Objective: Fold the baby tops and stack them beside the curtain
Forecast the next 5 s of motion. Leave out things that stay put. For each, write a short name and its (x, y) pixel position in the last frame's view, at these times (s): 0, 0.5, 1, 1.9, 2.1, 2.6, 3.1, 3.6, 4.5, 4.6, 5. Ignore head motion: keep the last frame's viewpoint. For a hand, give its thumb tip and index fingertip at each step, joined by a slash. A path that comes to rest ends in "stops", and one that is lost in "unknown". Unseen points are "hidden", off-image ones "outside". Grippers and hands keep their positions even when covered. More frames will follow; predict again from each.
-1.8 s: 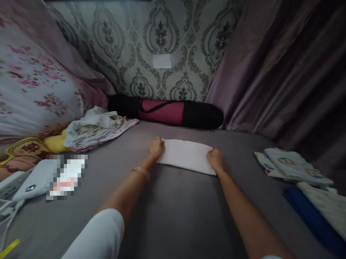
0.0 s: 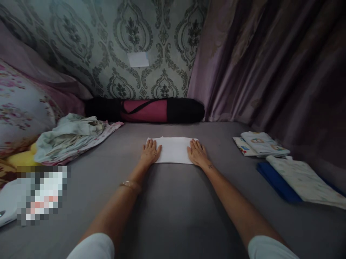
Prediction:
left hand: (160, 146)/(156, 142) (150, 150)/(148, 146) (146, 153)/(147, 147) (146, 154)/(148, 149) (145, 154)/(148, 149) (144, 153)/(147, 148) (143, 152)/(145, 148) (135, 152)/(139, 146) (142, 152)/(141, 155) (144, 152)/(142, 156) (147, 155)/(144, 158)
right hand: (188, 148)/(191, 142) (184, 147)/(187, 140) (179, 144)/(181, 138) (164, 145)/(165, 139) (162, 147)/(164, 142) (157, 145)/(159, 139) (150, 149)/(152, 143) (140, 150)/(143, 143) (190, 142)/(190, 139) (202, 146)/(200, 145) (196, 151)/(199, 151)

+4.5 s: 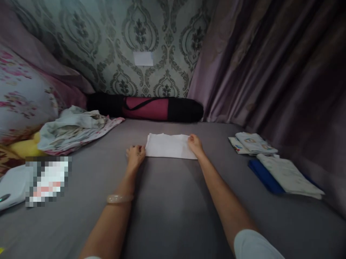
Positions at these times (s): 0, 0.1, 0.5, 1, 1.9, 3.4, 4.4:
plain white baby top: (171, 145) (173, 147) (173, 147) (174, 147) (179, 159) (163, 158) (160, 157)
left hand: (144, 147)/(143, 150) (146, 147)/(143, 151) (149, 149)/(145, 153) (149, 147)/(149, 144) unknown
right hand: (190, 139)/(190, 137) (200, 143)/(199, 143) (195, 148)/(197, 148) (194, 145)/(197, 142) (201, 151)/(203, 151) (161, 147)/(161, 145) (165, 142)/(163, 138)

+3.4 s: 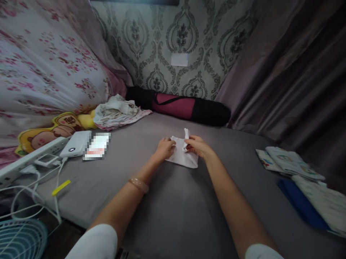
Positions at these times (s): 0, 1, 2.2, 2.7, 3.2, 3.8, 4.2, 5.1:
plain white baby top: (183, 152) (180, 150) (180, 151) (181, 151) (179, 150) (182, 151) (184, 138) (191, 150)
left hand: (175, 146)/(176, 145) (173, 148)/(169, 151) (167, 145)/(167, 144) (164, 141)/(165, 142) (169, 145)/(163, 148) (175, 148)/(172, 151) (183, 133)/(183, 129) (202, 151)/(202, 145)
right hand: (183, 141)/(183, 139) (187, 137)/(185, 134) (178, 143)/(183, 138) (166, 148)/(170, 140) (179, 143)/(177, 138) (188, 150)/(184, 144) (198, 140)/(193, 137) (213, 142)/(203, 146)

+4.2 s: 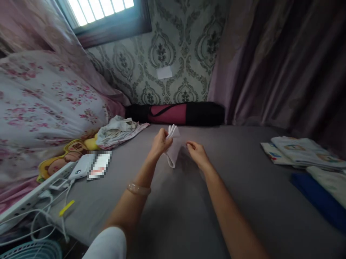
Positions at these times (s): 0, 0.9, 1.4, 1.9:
plain white baby top: (172, 145) (184, 155) (188, 157) (188, 158)
left hand: (170, 140)/(170, 136) (194, 154)/(194, 148) (197, 152)/(196, 146) (199, 154)/(197, 147)
right hand: (188, 144)/(184, 141) (206, 143)/(196, 149) (214, 140)/(203, 144) (216, 138)/(207, 141)

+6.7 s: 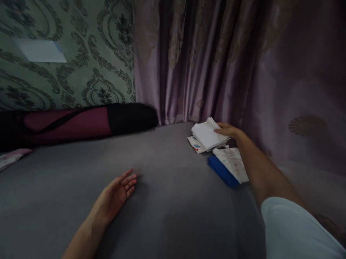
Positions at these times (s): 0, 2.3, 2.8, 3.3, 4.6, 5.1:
plain white baby top: (209, 134) hidden hidden hidden (211, 143) (211, 143)
left hand: (127, 179)/(132, 171) outside outside outside outside (7, 137)/(18, 154)
right hand: (215, 132)/(213, 129) (141, 177)/(137, 160) (140, 178)/(133, 165) (142, 176)/(143, 167) unknown

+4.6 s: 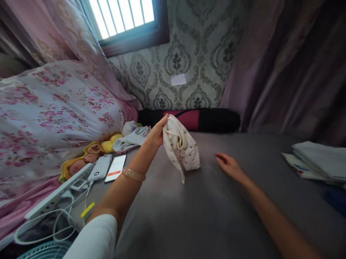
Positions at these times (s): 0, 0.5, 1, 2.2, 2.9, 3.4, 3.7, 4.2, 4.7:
cream patterned baby top: (181, 145) (191, 159) (208, 161) (227, 165) (219, 162) (219, 163) (218, 162) (217, 160) (211, 153)
left hand: (170, 111)/(176, 121) (190, 120)/(191, 127) (199, 147)/(197, 143) (201, 150)/(199, 152) (191, 139)/(190, 142) (186, 127)/(184, 129) (179, 123)/(178, 126) (179, 124)/(179, 126) (180, 120)/(180, 122)

